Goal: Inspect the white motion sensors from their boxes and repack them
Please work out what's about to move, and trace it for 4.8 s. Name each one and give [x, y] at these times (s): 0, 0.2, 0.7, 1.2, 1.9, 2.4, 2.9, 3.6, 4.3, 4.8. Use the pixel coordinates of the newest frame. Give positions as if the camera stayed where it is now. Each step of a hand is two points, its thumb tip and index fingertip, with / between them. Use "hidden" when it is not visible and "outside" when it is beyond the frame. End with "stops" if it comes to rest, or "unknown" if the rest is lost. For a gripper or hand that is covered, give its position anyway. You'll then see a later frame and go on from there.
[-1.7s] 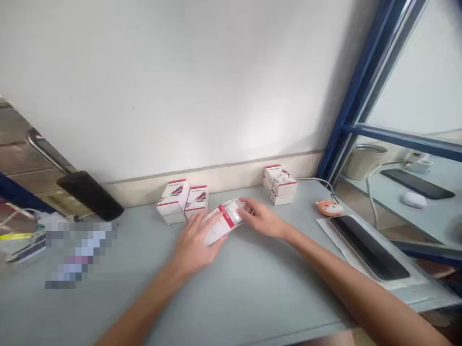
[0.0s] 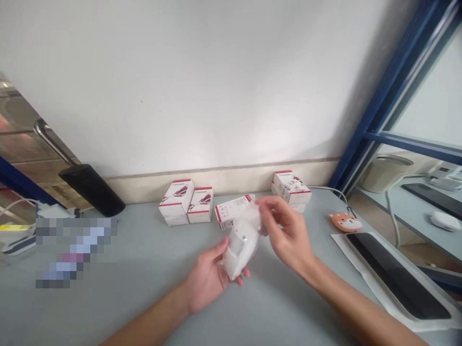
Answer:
white motion sensor: [240, 250] [244, 259] [230, 253] [230, 245] [243, 257] [242, 258] stops
clear plastic bag: [245, 234] [269, 210] [239, 192] [229, 196] stops
left hand: [228, 235]/[245, 244] [234, 241]/[253, 252] [228, 246]/[244, 242] [219, 236]/[240, 232] [232, 246]/[251, 260] [233, 244]/[251, 266] [229, 248]/[249, 262] [231, 248]/[248, 259] [228, 249]/[249, 256] [227, 253]/[249, 254]
right hand: [261, 210]/[255, 210] [308, 198]/[306, 191] [244, 184]/[244, 180] [242, 194]/[239, 197] [308, 164]/[294, 182] [330, 153]/[329, 172] [329, 158]/[323, 172] [330, 160]/[324, 173] [321, 160]/[321, 171] [312, 168]/[313, 179]

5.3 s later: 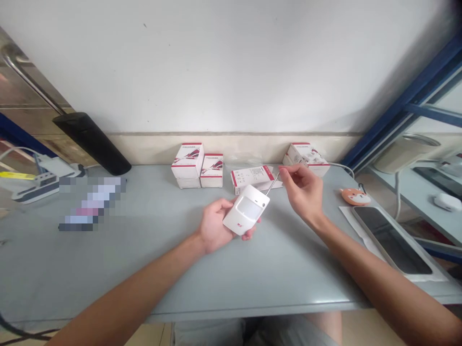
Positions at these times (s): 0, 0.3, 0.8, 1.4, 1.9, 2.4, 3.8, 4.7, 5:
white motion sensor: [246, 210] [240, 207] [216, 186] [236, 203] [240, 205] [247, 212] [247, 200] [250, 193] [250, 198]
clear plastic bag: [247, 163] [247, 163] [242, 161] [278, 165] [277, 174] [277, 181] [256, 172] [253, 184] [252, 194]
left hand: [235, 205]/[256, 208] [231, 199]/[252, 205] [208, 185]/[224, 178] [227, 195]/[246, 195] [230, 199]/[251, 205] [235, 197]/[248, 185] [239, 193]/[246, 186] [247, 206]/[246, 186] [250, 206]/[249, 199]
right hand: [283, 169]/[283, 178] [266, 187]/[265, 197] [254, 157]/[256, 157] [305, 156]/[301, 158] [300, 161]/[297, 163] [296, 163]/[293, 165] [259, 190]/[250, 189] [253, 207]/[251, 199] [251, 214]/[249, 204]

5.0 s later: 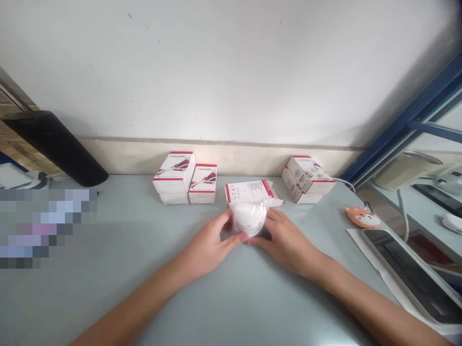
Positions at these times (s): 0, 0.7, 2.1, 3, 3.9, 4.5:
white motion sensor: [248, 219] [235, 208] [249, 222] [245, 216] [246, 213] [247, 218]
clear plastic bag: [250, 214] [235, 208] [247, 221] [244, 215] [244, 212] [243, 216]
left hand: [248, 232]/[247, 222] [224, 201]/[237, 195] [227, 210]/[246, 211] [249, 234]/[236, 203] [238, 219]/[234, 202] [241, 237]/[228, 208]
right hand: [249, 240]/[246, 227] [276, 203]/[273, 205] [287, 229]/[279, 232] [273, 207]/[271, 202] [275, 201]/[275, 205] [274, 201]/[273, 207]

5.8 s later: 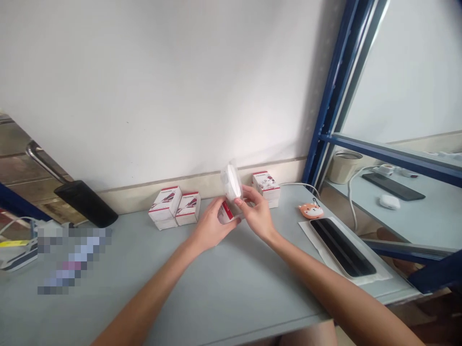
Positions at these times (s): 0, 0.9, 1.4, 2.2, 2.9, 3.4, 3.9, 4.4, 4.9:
white and red sensor box: [227, 211] [209, 225] [212, 221] [214, 219] [214, 238] [213, 241] [209, 240] [213, 235] [214, 231]
white motion sensor: [232, 185] [212, 206] [218, 216] hidden hidden hidden hidden hidden hidden
clear plastic bag: [231, 181] [217, 201] [218, 216] hidden hidden hidden hidden hidden hidden
small white mounting bracket: hidden hidden hidden hidden [266, 181] [199, 224] [202, 229] [209, 225] hidden
small white mounting plate: hidden hidden hidden hidden hidden hidden hidden [268, 184] [209, 226]
left hand: [239, 217]/[234, 202] [218, 226]/[215, 216] [219, 227]/[219, 223] [218, 227]/[209, 209] [209, 229]/[206, 220] [216, 240]/[204, 226] [210, 238]/[202, 227] [210, 237]/[202, 214] [211, 242]/[219, 225]
right hand: [236, 198]/[237, 188] [220, 216]/[223, 218] [223, 217]/[225, 201] [228, 223]/[215, 225] [264, 182]/[264, 182] [197, 219]/[204, 223] [198, 230]/[205, 236] [268, 184]/[270, 183] [214, 217]/[220, 222]

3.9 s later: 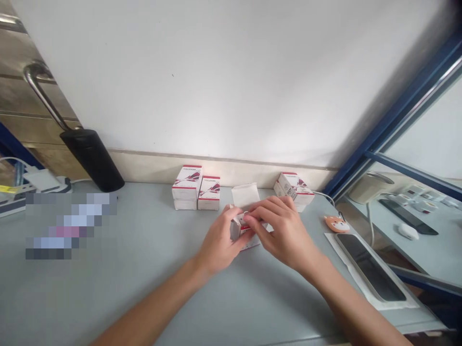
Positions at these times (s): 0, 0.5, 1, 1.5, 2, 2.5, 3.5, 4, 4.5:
white and red sensor box: [246, 232] [253, 228] [254, 222] [255, 221] [254, 230] [255, 230] [236, 188] [208, 181] [210, 182]
small white mounting plate: hidden [301, 186] [256, 217] [253, 221] [256, 212] hidden hidden hidden hidden
left hand: [249, 230]/[244, 216] [250, 229]/[245, 202] [250, 234]/[265, 218] [248, 236]/[266, 223] [247, 231]/[254, 211] [247, 230]/[246, 210] [197, 191]/[188, 174] [181, 190]/[178, 186] [181, 191]/[168, 180]
right hand: [247, 220]/[251, 227] [304, 186]/[302, 185] [272, 209]/[274, 216] [264, 210]/[267, 198] [266, 211]/[256, 206] [265, 216]/[259, 212] [240, 209]/[241, 187] [215, 194]/[201, 192] [269, 194]/[266, 182]

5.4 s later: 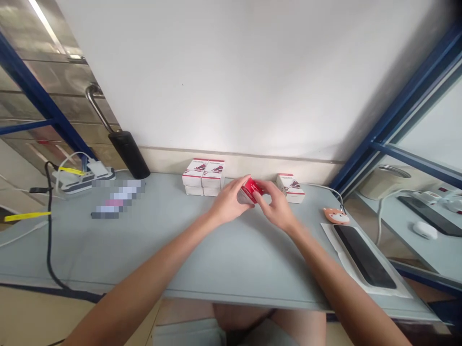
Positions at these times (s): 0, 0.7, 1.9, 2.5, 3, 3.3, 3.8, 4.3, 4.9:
white and red sensor box: [250, 190] [246, 195] [238, 192] [234, 191] [234, 193] [232, 190] [232, 191] [238, 200] [232, 200]
small white mounting plate: hidden hidden [243, 189] [256, 197] [255, 197] [255, 197] [254, 198] hidden hidden
small white mounting bracket: hidden hidden hidden hidden hidden [249, 192] [269, 196] hidden hidden
left hand: [252, 204]/[252, 177] [244, 209]/[243, 201] [238, 201]/[236, 183] [238, 199]/[232, 177] [235, 200]/[234, 180] [235, 200]/[232, 178] [235, 199]/[231, 178] [233, 204]/[247, 194] [234, 208]/[238, 191]
right hand: [258, 194]/[255, 182] [273, 175]/[270, 172] [248, 190]/[250, 191] [259, 193]/[258, 190] [239, 202]/[238, 197] [247, 194]/[250, 195] [267, 195]/[266, 198] [251, 202]/[248, 206] [250, 199]/[248, 201]

